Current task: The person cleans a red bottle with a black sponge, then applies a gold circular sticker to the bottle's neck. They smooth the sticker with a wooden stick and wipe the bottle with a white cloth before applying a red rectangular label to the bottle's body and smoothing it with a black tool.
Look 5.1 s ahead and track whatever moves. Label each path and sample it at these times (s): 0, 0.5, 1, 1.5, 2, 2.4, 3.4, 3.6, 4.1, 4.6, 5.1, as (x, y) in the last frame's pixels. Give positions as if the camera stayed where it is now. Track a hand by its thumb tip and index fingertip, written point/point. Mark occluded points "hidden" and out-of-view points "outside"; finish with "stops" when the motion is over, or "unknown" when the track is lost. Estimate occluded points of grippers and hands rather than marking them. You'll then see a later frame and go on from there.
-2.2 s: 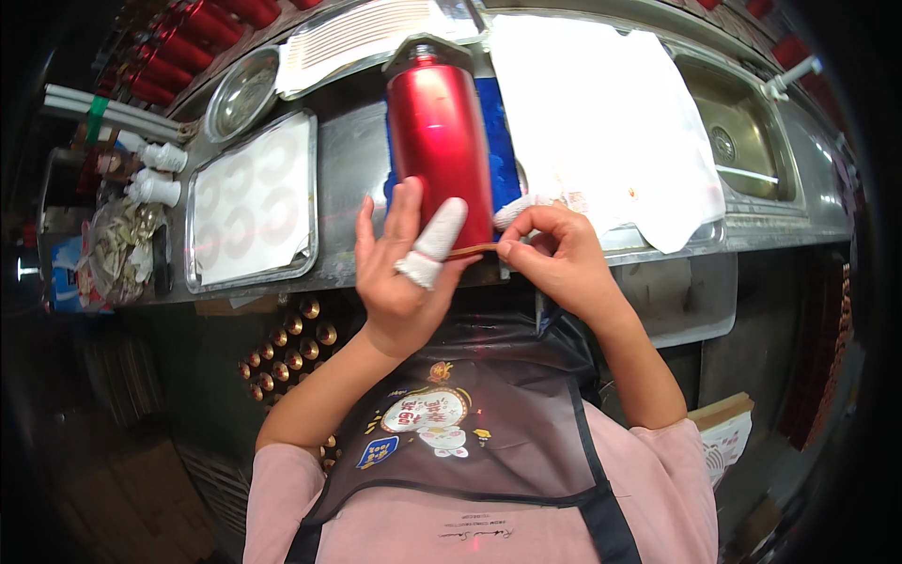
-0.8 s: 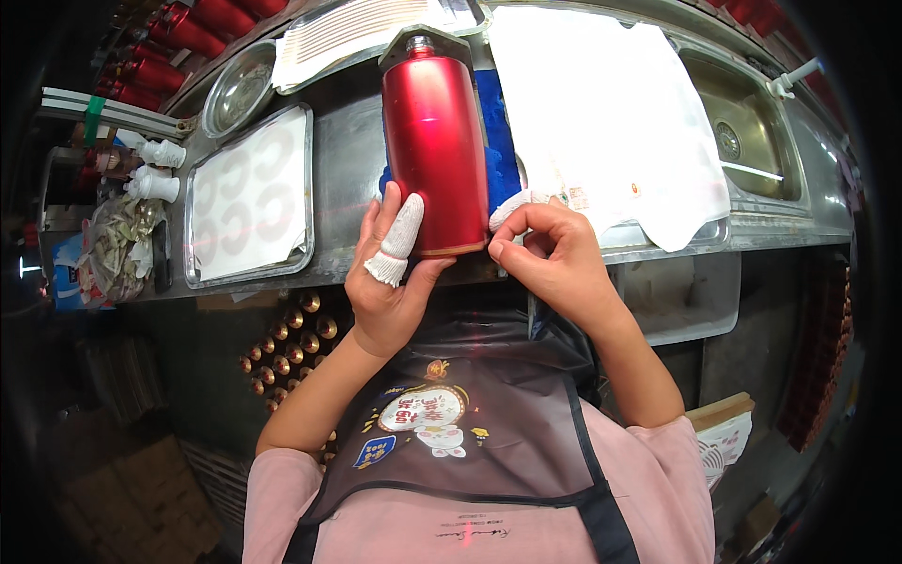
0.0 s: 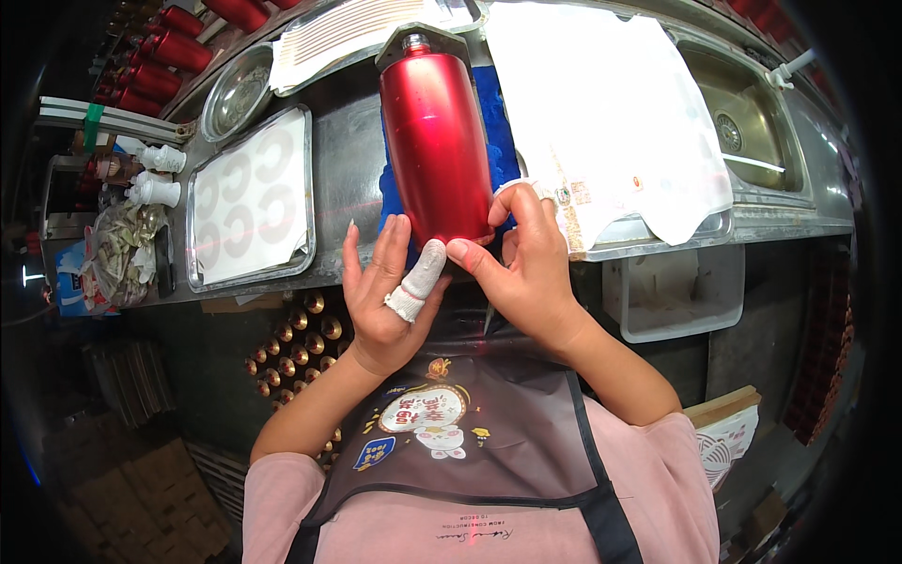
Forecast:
red bottle: (435, 145) (434, 143) (429, 147) (428, 148) (416, 151) (419, 148) (427, 142) (430, 134) (443, 136) (432, 123) (435, 143)
thin gold strip sticker: (476, 241) (468, 246) (448, 252) (470, 247) (439, 257) (416, 255) (456, 242) (459, 239) (470, 231) (460, 237) (451, 243)
dark blue-black scraper: (489, 319) (508, 313) (490, 320) (471, 328) (474, 324) (474, 318) (507, 274) (513, 286) hidden hidden hidden
left hand: (435, 280)/(434, 245) (443, 265)/(439, 220) (427, 268)/(395, 216) (426, 283)/(428, 248) (418, 281)/(425, 252) (414, 270)/(440, 242) (452, 240)/(411, 175) (460, 236)/(427, 178) (438, 238)/(395, 184) (487, 225)/(479, 161) (449, 240)/(409, 182)
right hand: (453, 248)/(495, 219) (483, 240)/(496, 218) (447, 262)/(481, 214) (448, 244)/(483, 209) (465, 241)/(473, 215) (464, 240)/(472, 211) (508, 272)/(498, 253) (506, 273)/(482, 260) (463, 274)/(436, 259) (508, 267)/(502, 247) (502, 271)/(496, 251)

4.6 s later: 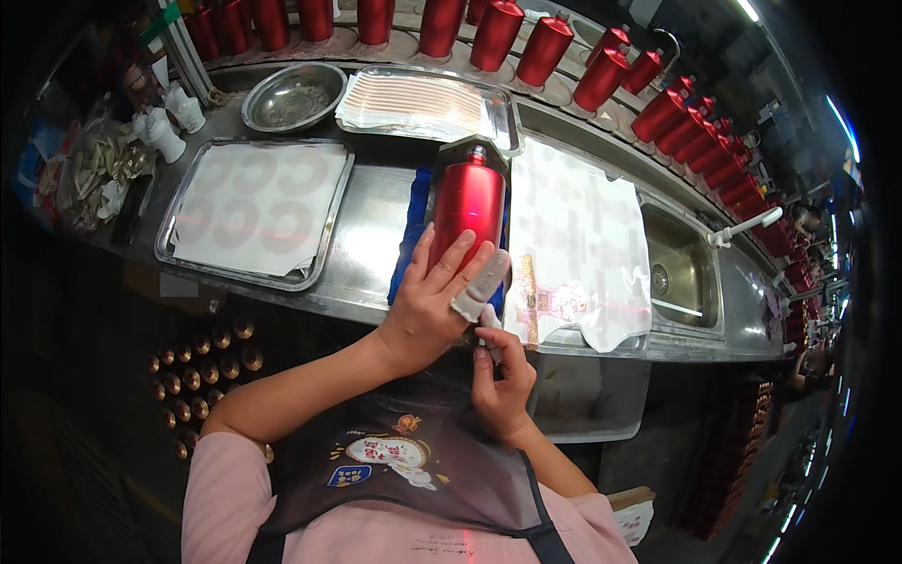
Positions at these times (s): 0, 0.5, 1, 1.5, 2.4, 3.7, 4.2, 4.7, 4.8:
red bottle: (469, 219) (461, 234) (457, 235) (454, 235) (451, 240) (441, 250) (452, 249) stops
gold-lettered transparent label: (550, 299) (550, 299) (550, 299) (550, 299) (540, 301) (602, 241) (622, 242) (611, 244) (605, 240)
left hand: (477, 308)/(497, 260) (440, 313)/(436, 255) (442, 312)/(424, 246) (449, 313)/(448, 251) (447, 320)/(447, 253) (439, 329)/(437, 259) (435, 335)/(427, 254) (448, 334)/(431, 250) (449, 336)/(426, 245)
right hand: (481, 346)/(483, 329) (470, 349)/(472, 331) (469, 351)/(472, 330) (441, 361)/(430, 337) (539, 312)/(576, 292) (630, 259)/(653, 259) (642, 258)/(650, 265) (634, 225)/(633, 234) (631, 218)/(630, 230)

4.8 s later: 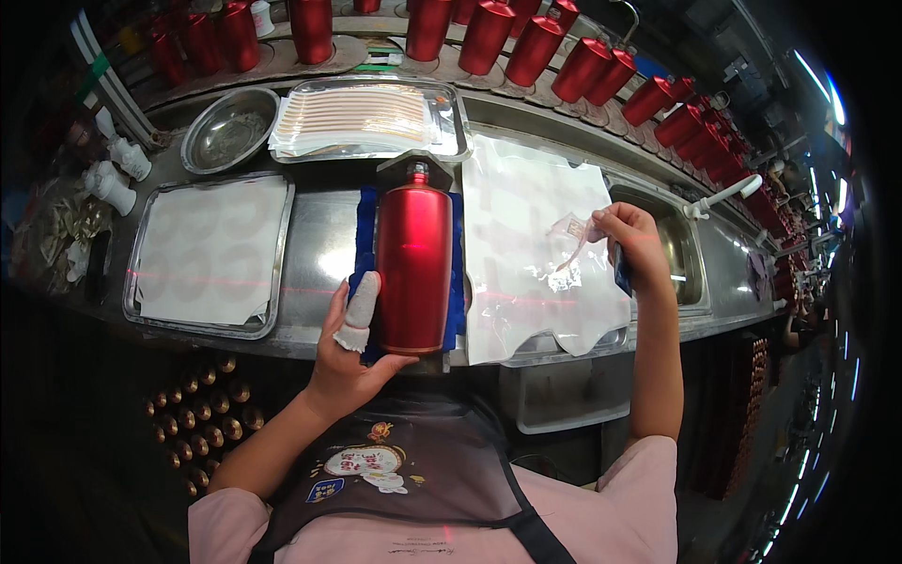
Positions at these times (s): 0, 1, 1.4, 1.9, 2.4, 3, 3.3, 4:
gold-lettered transparent label: (569, 240) (476, 239) (419, 231) (413, 267) stops
dark blue-black scraper: (622, 269) (592, 269) (526, 326) (494, 370) (494, 364) hidden hidden hidden
left hand: (414, 361)/(376, 278) (424, 251)/(413, 219) (352, 228)/(339, 189) (356, 299)/(341, 258) (357, 297)/(343, 260) (419, 321)/(413, 245) (416, 314)/(405, 238) (415, 320)/(395, 238)
right hand: (597, 210)/(597, 222) (539, 175)/(531, 199) (489, 246)/(480, 253) (461, 309)/(459, 315) (460, 303)/(462, 312) (416, 310)/(424, 239) (421, 299)/(433, 227) (417, 305)/(422, 237)

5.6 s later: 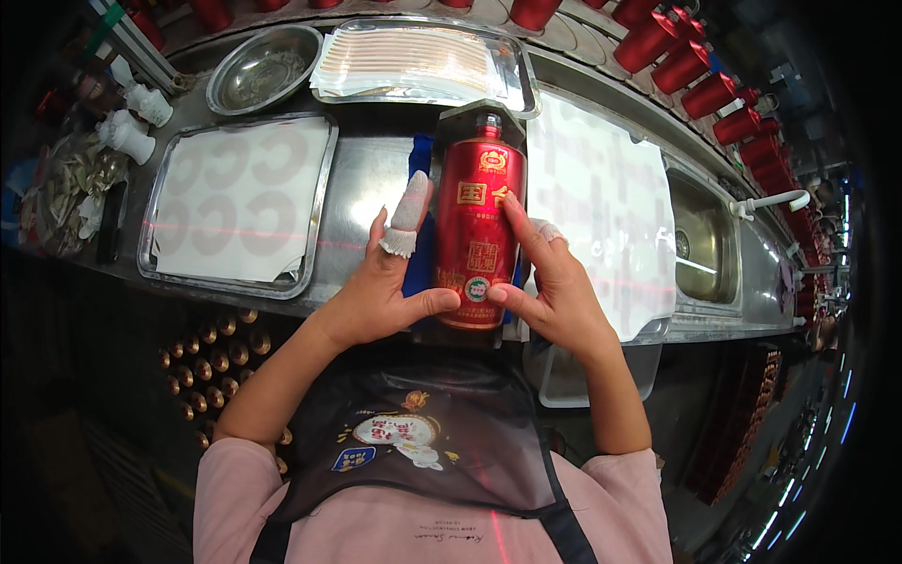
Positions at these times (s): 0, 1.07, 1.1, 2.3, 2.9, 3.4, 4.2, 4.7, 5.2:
left hand: (459, 303)/(431, 191) (461, 308)/(425, 190) (463, 310)/(432, 194) (452, 301)/(424, 192) (440, 284)/(419, 200) (438, 283)/(406, 185) (454, 292)/(407, 181) (456, 296)/(432, 193) (455, 302)/(429, 196)
right hand: (490, 291)/(505, 201) (501, 291)/(517, 204) (501, 287)/(519, 200) (478, 283)/(490, 194) (477, 281)/(488, 190) (503, 276)/(524, 189) (499, 287)/(528, 195) (483, 286)/(500, 203) (482, 295)/(499, 204)

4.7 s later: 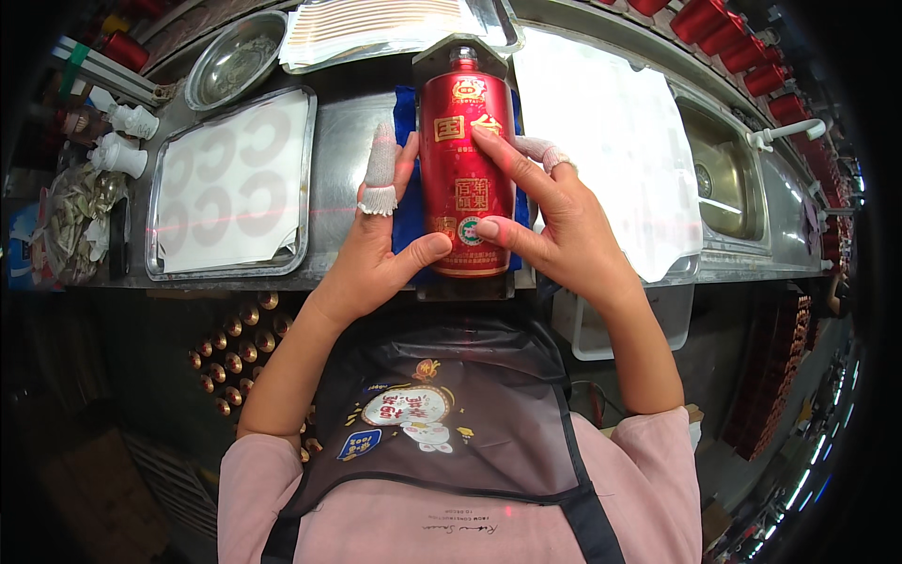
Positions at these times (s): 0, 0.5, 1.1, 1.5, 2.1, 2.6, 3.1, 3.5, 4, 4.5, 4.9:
dark blue-black scraper: hidden hidden (560, 291) (555, 290) hidden hidden (593, 184) (500, 45) (491, 126) (491, 95) (436, 252)
left hand: (451, 246)/(412, 141) (451, 253)/(410, 145) (444, 242)/(406, 143) (448, 237)/(397, 139) (469, 253)/(447, 149) (465, 251)/(441, 145) (455, 271)/(396, 152) (456, 276)/(404, 157) (458, 274)/(397, 155) (445, 263)/(409, 160) (407, 244)/(386, 166)
right hand: (481, 232)/(486, 139) (479, 242)/(483, 139) (502, 213)/(522, 122) (500, 215)/(520, 129) (469, 208)/(468, 124) (474, 203)/(477, 110) (598, 168)/(588, 141) (483, 67)/(474, 32) (460, 108)/(455, 74) (492, 108)/(481, 90) (463, 322)/(443, 309)

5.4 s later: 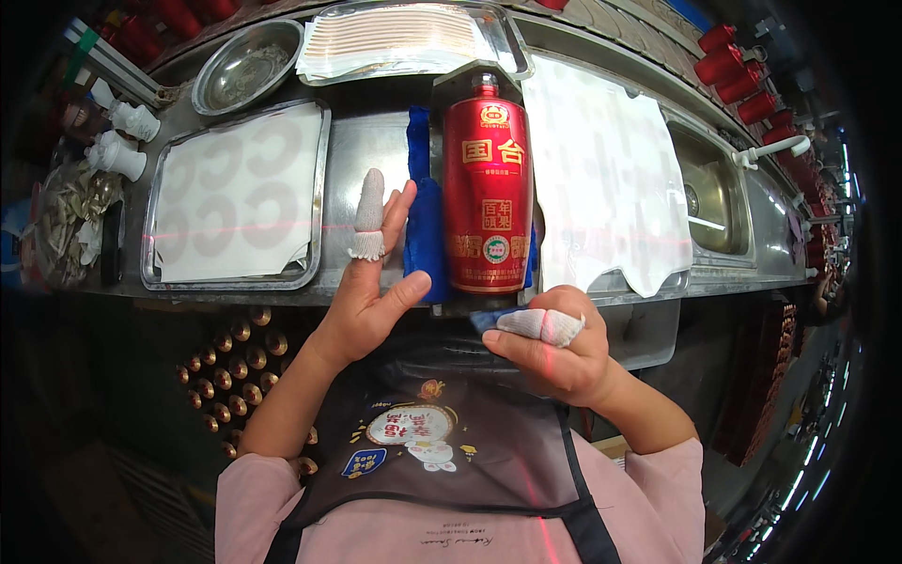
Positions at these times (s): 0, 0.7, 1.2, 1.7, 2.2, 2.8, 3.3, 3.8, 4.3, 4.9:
thin gold strip sticker: (486, 289) (473, 291) (465, 291) (478, 287) (490, 289) stops
gold-lettered transparent label: (495, 196) (475, 196) (453, 193) (441, 196) (507, 196) (502, 242) (519, 241) (518, 245) stops
dark blue-black scraper: (488, 323) (494, 271) (512, 260) (560, 264) (551, 261) (556, 255) (562, 252) (489, 314) (482, 342) (551, 309)
left hand: (429, 284)/(406, 185) (493, 288)/(433, 153) (476, 292)/(441, 164) (482, 293)/(455, 187) (482, 285)/(468, 183) (494, 283)/(462, 184) (494, 277)/(460, 187) (495, 278)/(469, 190) (489, 280)/(467, 189) (480, 280)/(460, 185)
right hand: (504, 332)/(493, 323) (489, 283)/(514, 262) (521, 243)/(535, 243) (552, 236)/(562, 240) (537, 252)/(550, 249) (540, 243)/(555, 235) (539, 243)/(557, 233) (492, 284)/(506, 267) (485, 341)/(500, 333) (530, 296)/(546, 295)

